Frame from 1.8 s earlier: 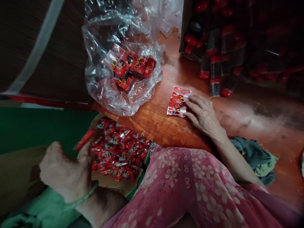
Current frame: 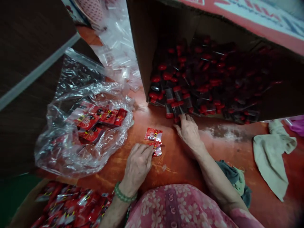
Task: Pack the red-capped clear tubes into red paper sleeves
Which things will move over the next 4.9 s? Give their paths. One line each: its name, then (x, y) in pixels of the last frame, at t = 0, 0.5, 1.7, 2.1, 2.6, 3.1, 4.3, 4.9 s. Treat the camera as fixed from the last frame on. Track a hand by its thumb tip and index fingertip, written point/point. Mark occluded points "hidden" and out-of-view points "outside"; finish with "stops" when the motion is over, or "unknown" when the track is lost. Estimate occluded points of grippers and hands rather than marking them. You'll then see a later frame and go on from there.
red-capped clear tube: (183, 114) (179, 132) (172, 158) (170, 159) (168, 156) (169, 155) (146, 154) (144, 150)
red printed sleeve: (154, 148) (153, 148) (162, 158) (161, 162) (159, 157) (161, 155) (136, 147) (143, 145)
left hand: (153, 150)/(155, 147) (159, 149)/(158, 150) (166, 159)/(163, 159) (171, 165)/(167, 157) (166, 159)/(166, 158) (170, 156)/(167, 158) (145, 146)/(154, 142) unknown
right hand: (176, 125)/(179, 118) (176, 133)/(172, 126) (172, 157)/(166, 157) (168, 155)/(167, 160) (168, 160)/(166, 153) (172, 156)/(171, 150) (155, 156)/(154, 146) (151, 154)/(157, 147)

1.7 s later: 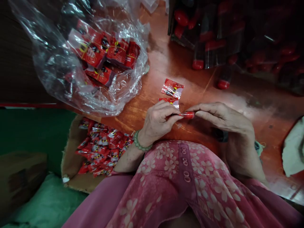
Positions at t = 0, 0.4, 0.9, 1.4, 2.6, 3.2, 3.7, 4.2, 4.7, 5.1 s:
red-capped clear tube: (196, 115) (192, 116) (191, 111) (192, 110) (166, 101) (165, 95) (163, 98) (120, 142) hidden hidden
red printed sleeve: (180, 115) (178, 118) (176, 113) (179, 111) (151, 95) (160, 93) (161, 97) (124, 135) hidden hidden
left hand: (184, 116)/(181, 116) (188, 123)/(184, 115) (184, 116)/(183, 115) (189, 113)/(185, 116) (164, 93)/(173, 94) unknown
right hand: (194, 114)/(184, 114) (189, 112)/(184, 118) (189, 117)/(185, 110) (194, 113)/(192, 108) (174, 108)/(173, 98) (170, 105)/(177, 100) (170, 107)/(175, 98) (166, 126)/(168, 113) (175, 106)/(173, 99) (177, 94)/(176, 88)

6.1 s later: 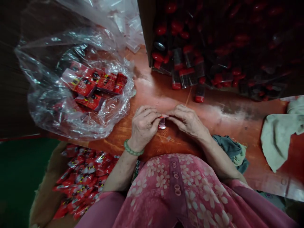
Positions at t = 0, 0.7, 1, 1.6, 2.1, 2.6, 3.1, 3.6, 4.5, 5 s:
red-capped clear tube: (184, 79) (184, 79) (184, 79) (186, 77) (182, 117) (181, 121) (179, 124) (183, 122) (176, 131) (176, 131)
red printed sleeve: (163, 116) (153, 122) (153, 120) (155, 123) (156, 123) (162, 128) (161, 129) (165, 132) (163, 132) (163, 134)
red printed sleeve: hidden (165, 131) (168, 139) stops
left hand: (160, 115)/(161, 117) (154, 123)/(156, 123) (157, 122)/(157, 123) (163, 124)/(160, 124) (161, 121)/(162, 129) (168, 126)/(168, 129) (166, 129)/(162, 139) (169, 134)/(165, 135) (161, 133)/(163, 133) (164, 133)/(165, 134)
right hand: (167, 119)/(164, 118) (173, 133)/(168, 130) (180, 121)/(176, 119) (186, 85)/(184, 75) (186, 125)/(183, 111) (171, 128)/(175, 122) (166, 128)/(172, 124) (181, 129)/(180, 118) (177, 137)/(172, 129) (175, 138)/(171, 131)

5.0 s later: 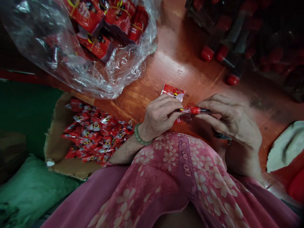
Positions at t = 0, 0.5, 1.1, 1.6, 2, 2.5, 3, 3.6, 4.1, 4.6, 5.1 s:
red-capped clear tube: (203, 111) (198, 113) (196, 115) (197, 117) (196, 117) (203, 109) (207, 110) (206, 109) (204, 104) (205, 104) (202, 105)
red printed sleeve: (183, 110) (180, 112) (178, 116) (178, 115) (180, 116) (182, 98) (185, 96) (189, 90) (186, 86) (184, 85) (183, 81)
left hand: (183, 110)/(183, 111) (187, 116)/(184, 114) (193, 121)/(185, 122) (190, 119)/(189, 119) (192, 123)/(186, 123) (186, 112)/(186, 109) (195, 107)/(186, 109) (200, 108)/(193, 105) (194, 100)/(191, 103) (196, 103)/(194, 102) (193, 93)/(190, 93)
right hand: (197, 118)/(191, 110) (192, 119)/(183, 112) (190, 121)/(183, 118) (192, 124)/(183, 116) (190, 123)/(184, 121) (193, 111)/(191, 104) (193, 107)/(193, 102) (208, 100)/(198, 100) (211, 93)/(195, 98) (215, 95)/(196, 98) (195, 109)/(192, 95)

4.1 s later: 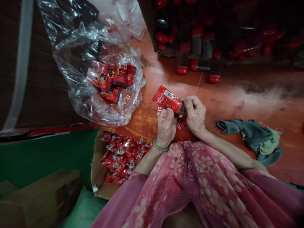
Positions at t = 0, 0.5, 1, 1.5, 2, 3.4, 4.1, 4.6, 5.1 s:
red-capped clear tube: (180, 108) (177, 108) (178, 110) (180, 106) (179, 104) (180, 102) (181, 101) (177, 102) (174, 103)
red printed sleeve: (167, 99) (163, 100) (163, 97) (164, 95) (166, 94) (164, 94) (163, 93) (159, 95) (160, 96)
left hand: (173, 107)/(179, 110) (173, 110)/(180, 108) (170, 103)/(174, 102) (173, 104)/(178, 103) (177, 101)/(179, 104) (176, 100)/(175, 100) (174, 96)/(178, 99) (170, 99)/(172, 98) (171, 97)/(176, 94)
right hand: (185, 98)/(180, 105) (187, 99)/(180, 105) (179, 113)/(177, 103) (181, 109)/(180, 103) (180, 108)/(180, 103) (178, 107)/(179, 100) (178, 107)/(180, 99) (175, 108)/(177, 101) (175, 107)/(176, 103)

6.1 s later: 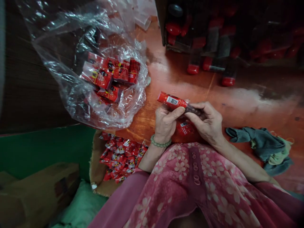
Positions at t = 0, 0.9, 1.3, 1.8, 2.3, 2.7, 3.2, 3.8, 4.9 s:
red-capped clear tube: (189, 108) (187, 108) (184, 104) (183, 104) (182, 110) (182, 108) (186, 108) (189, 110) (190, 110)
red printed sleeve: (172, 101) (172, 103) (174, 95) (171, 96) (170, 103) (167, 103) (172, 102) (179, 102) (183, 94)
left hand: (186, 106)/(184, 104) (189, 105)/(186, 104) (170, 99)/(182, 105) (182, 103)/(183, 102) (181, 110)/(183, 104) (180, 105)/(182, 101) (182, 106)/(185, 102) (191, 107)/(192, 106) (190, 106)/(191, 105)
right hand: (185, 113)/(187, 109) (182, 114)/(188, 110) (187, 107)/(188, 107) (183, 111)/(186, 107) (181, 117)/(184, 113) (180, 114)/(183, 111) (185, 115)/(188, 110) (188, 118)/(192, 116) (190, 123)/(194, 110)

